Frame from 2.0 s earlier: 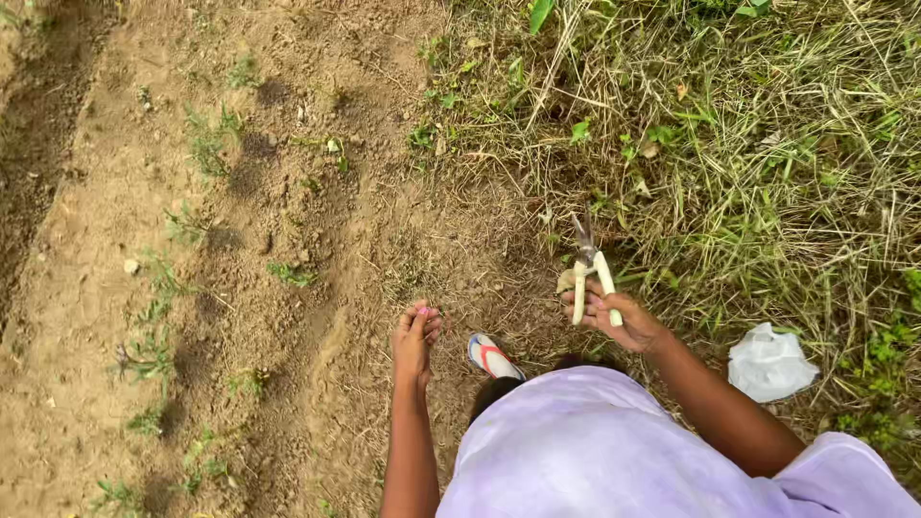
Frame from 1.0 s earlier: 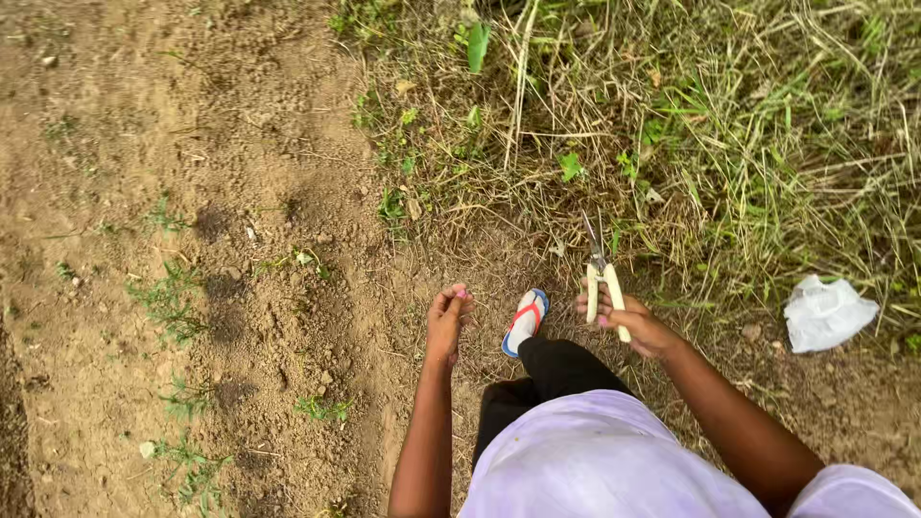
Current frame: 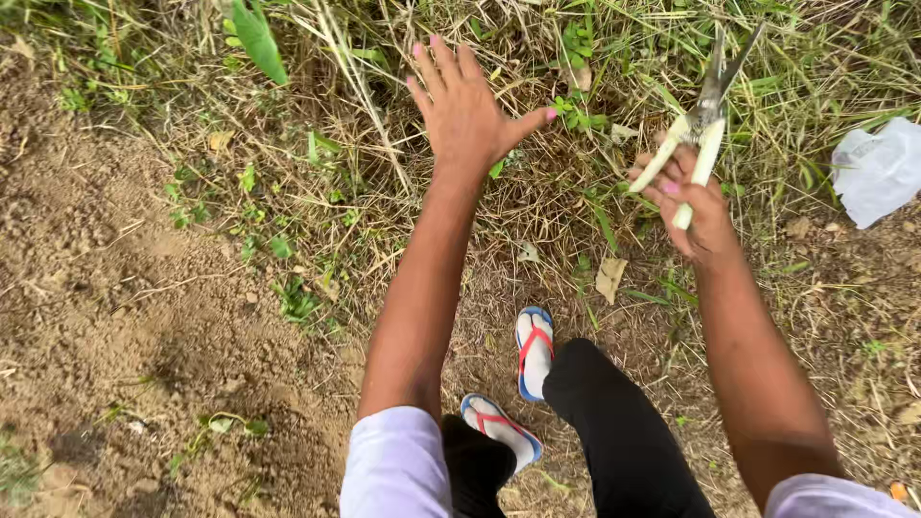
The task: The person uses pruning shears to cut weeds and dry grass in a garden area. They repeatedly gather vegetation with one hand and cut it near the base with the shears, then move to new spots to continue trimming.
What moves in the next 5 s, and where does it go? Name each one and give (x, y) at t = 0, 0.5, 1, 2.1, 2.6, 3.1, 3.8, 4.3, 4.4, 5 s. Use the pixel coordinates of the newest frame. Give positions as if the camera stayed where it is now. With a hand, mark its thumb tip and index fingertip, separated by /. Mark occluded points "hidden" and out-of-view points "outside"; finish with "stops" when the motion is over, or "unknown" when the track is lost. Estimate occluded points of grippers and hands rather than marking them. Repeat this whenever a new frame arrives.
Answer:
white-handled pruning shears: (701, 127) (644, 124) (643, 159) (516, 185) (520, 179) (520, 176) (532, 203) (514, 195) stops
thick bunch of dry grass: hidden hidden (495, 127) (485, 146) (486, 150) (488, 149) (470, 167) (453, 167) (451, 170) (455, 178)
left hand: (557, 115)/(458, 46) (544, 125)/(501, 41) (506, 173)/(483, 105) (487, 176)/(484, 155) (489, 179)/(483, 157) (488, 186)/(482, 166) (494, 200)/(449, 151) (445, 183)/(444, 176) (443, 189)/(447, 175) (450, 202)/(453, 186)
right hand: (665, 190)/(655, 141) (619, 161)/(615, 112) (616, 210)/(614, 155) (515, 204)/(514, 198) (517, 196)/(518, 197) (518, 194)/(513, 189) (537, 220)/(530, 218) (516, 211)/(513, 213) stops

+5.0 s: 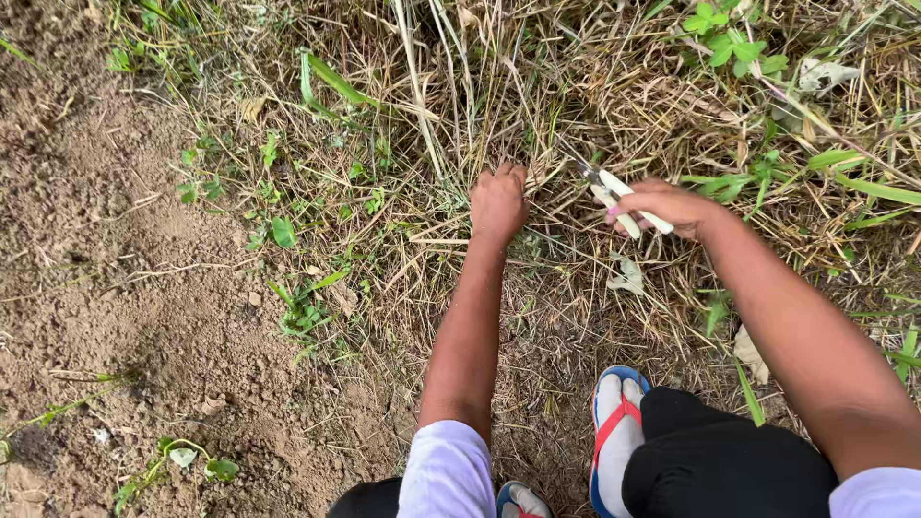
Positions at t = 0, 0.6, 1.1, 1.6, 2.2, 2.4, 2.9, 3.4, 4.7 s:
white-handled pruning shears: (606, 187) (584, 192) (620, 197) (685, 202) (632, 222) (601, 212) (572, 205) (554, 200) (532, 215)
thick bunch of dry grass: (521, 165) (504, 193) (511, 198) (565, 165) (527, 185) (524, 195) (504, 210) (502, 225) (502, 243)
left hand: (510, 200)/(517, 178) (487, 221)/(501, 206) (522, 225)/(502, 198) (604, 199)/(574, 119) (519, 217)/(519, 184) (514, 215)/(520, 194) (490, 253)/(499, 212) (483, 262)/(495, 222) (481, 278)/(497, 244)
right hand: (608, 211)/(603, 214) (577, 211)/(582, 214) (621, 217)/(613, 214) (689, 226)/(665, 215) (628, 239)/(627, 244) (594, 227)/(600, 235) (566, 218)/(579, 224) (543, 207)/(550, 217) (526, 229)/(534, 216)

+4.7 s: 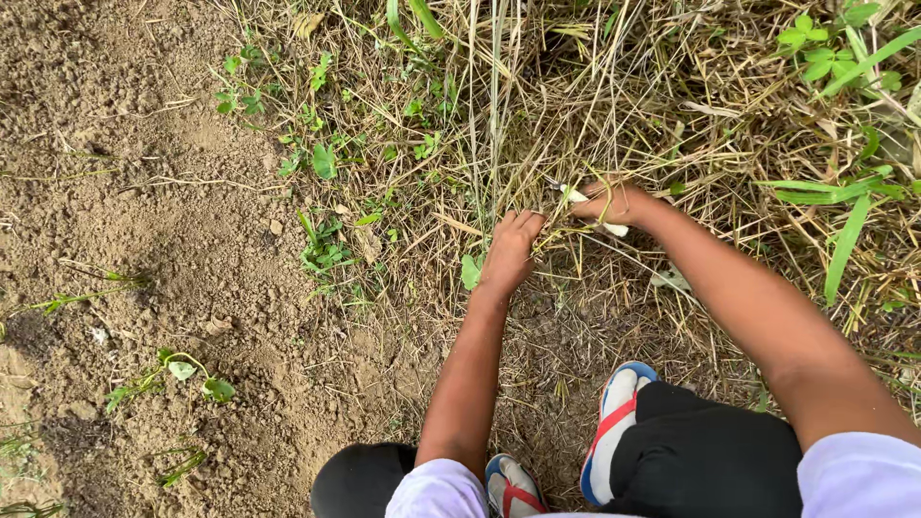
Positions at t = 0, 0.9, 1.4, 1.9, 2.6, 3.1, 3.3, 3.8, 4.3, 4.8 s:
white-handled pruning shears: (576, 197) (615, 224) (628, 227) (582, 220) (568, 201) (566, 195) (552, 190) (556, 185) (550, 183) (575, 199)
thick bunch of dry grass: (547, 219) (506, 164) (513, 195) (512, 200) (496, 200) (497, 201) (504, 207) (506, 198) (505, 202) (501, 208)
left hand: (517, 251)/(542, 218) (508, 204)/(490, 194) (525, 220)/(495, 220) (516, 220)/(499, 224) (489, 222)/(481, 221) (485, 227)/(486, 215) (486, 230)/(491, 214) (493, 228)/(497, 210) (484, 231)/(492, 224) (469, 245)/(487, 232)
right hand: (568, 210)/(577, 199) (612, 235)/(615, 250) (623, 235)/(612, 247) (583, 236)/(584, 238) (560, 217)/(567, 226) (559, 208)/(566, 211) (547, 203)/(549, 206) (551, 198)/(553, 203) (545, 196)/(550, 200) (568, 208)/(565, 214)

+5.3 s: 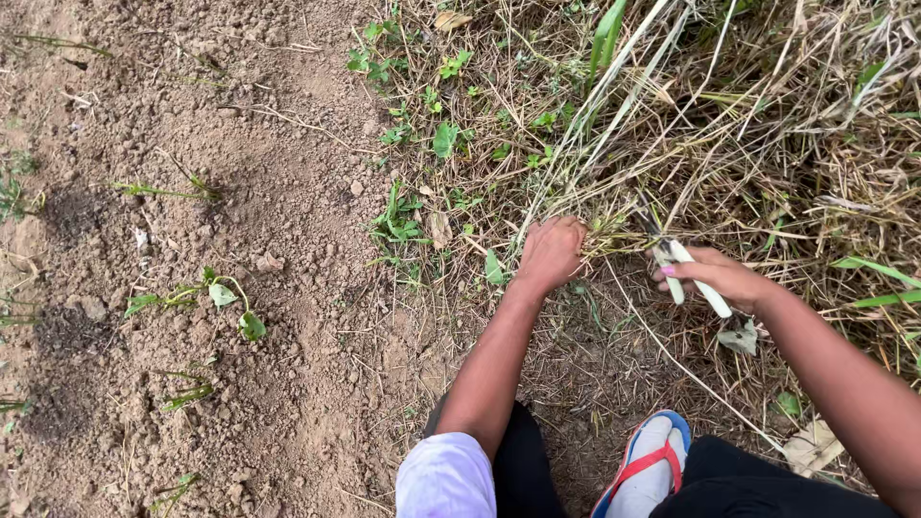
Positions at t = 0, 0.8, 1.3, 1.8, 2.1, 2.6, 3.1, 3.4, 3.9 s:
white-handled pruning shears: (671, 255) (683, 283) (673, 272) (661, 268) (641, 249) (598, 224) (612, 249) (582, 227) (578, 243)
thick bunch of dry grass: (597, 230) (576, 214) (552, 193) (544, 199) (544, 200) (517, 205) (505, 209) (508, 212) (444, 215)
left hand: (559, 244)/(577, 240) (541, 248)/(561, 231) (570, 216)/(569, 223) (555, 222)/(555, 221) (555, 227)/(556, 222) (540, 227)/(536, 223) (532, 231)/(527, 226) (532, 232)/(529, 230) (472, 234)/(465, 225)
right hand: (666, 270)/(654, 256) (689, 314)/(676, 271) (670, 298)/(656, 282) (666, 294)/(647, 277) (644, 272)/(631, 246) (605, 245)/(602, 220) (614, 266)/(609, 260) (577, 240)/(576, 247) (582, 259)/(574, 254)

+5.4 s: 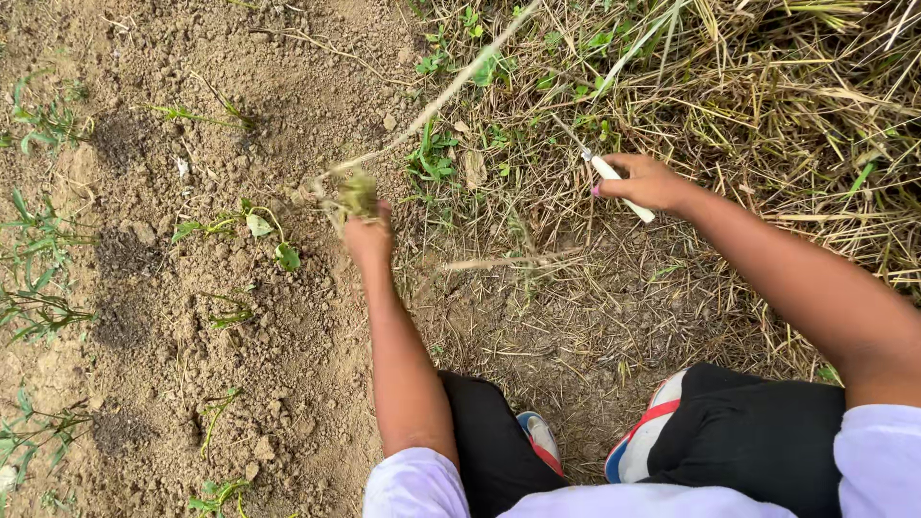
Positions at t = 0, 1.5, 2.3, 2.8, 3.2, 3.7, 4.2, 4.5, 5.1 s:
white-handled pruning shears: (602, 168) (692, 241) (610, 212) (625, 216) (608, 210) (634, 217) (620, 236) (626, 240) (585, 214)
thin bunch of long grass stalks: hidden (586, 178) (570, 197) (564, 189) (568, 196) (559, 199) (558, 204) (537, 201) (548, 214)
left hand: (381, 197)/(377, 203) (582, 211)/(556, 197) (566, 211)/(559, 210) (565, 211)/(545, 197) (566, 213)/(560, 215) (558, 214)/(550, 209) (552, 216)/(548, 224) (537, 211)/(531, 213) (531, 228)/(532, 216)
right hand: (594, 193)/(597, 160) (685, 264)/(687, 232) (606, 224)/(612, 211) (619, 228)/(620, 229) (611, 222)/(616, 216) (635, 229)/(632, 239) (612, 245)/(619, 258) (623, 248)/(618, 258) (575, 223)/(587, 230)

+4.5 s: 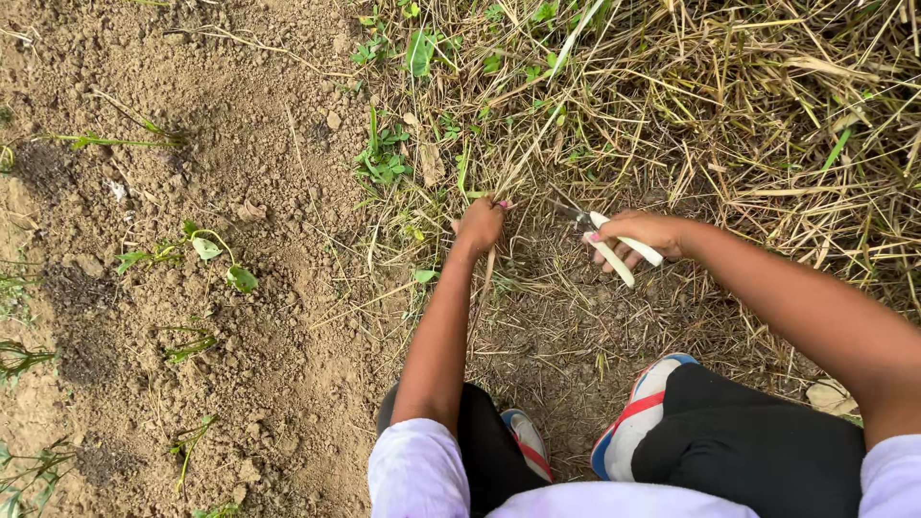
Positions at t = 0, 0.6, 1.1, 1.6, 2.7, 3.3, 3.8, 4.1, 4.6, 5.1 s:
white-handled pruning shears: (596, 227) (552, 201) (565, 205) (556, 205) (561, 213) (568, 215) (578, 203) (574, 196) (572, 192) (739, 219)
thin bunch of long grass stalks: (502, 190) (514, 204) (513, 213) (512, 211) (356, 194) (399, 142) (420, 119) (477, 87) (345, 38) (345, 38)
left hand: (502, 202)/(497, 203) (496, 222)/(498, 207) (500, 228)/(502, 223) (496, 226)/(503, 216) (362, 213)/(367, 220) (423, 222)/(349, 191) (400, 212)/(379, 184) (395, 226)/(391, 177) (461, 186)/(448, 158) (655, 214)/(653, 207)
right hand: (593, 237)/(590, 246) (542, 213)/(556, 218) (554, 217)/(567, 229) (545, 220)/(563, 226) (554, 226)/(558, 227) (561, 230)/(565, 233) (576, 215)/(574, 214) (573, 206)/(569, 206) (586, 233)/(564, 198) (739, 267)/(715, 220)

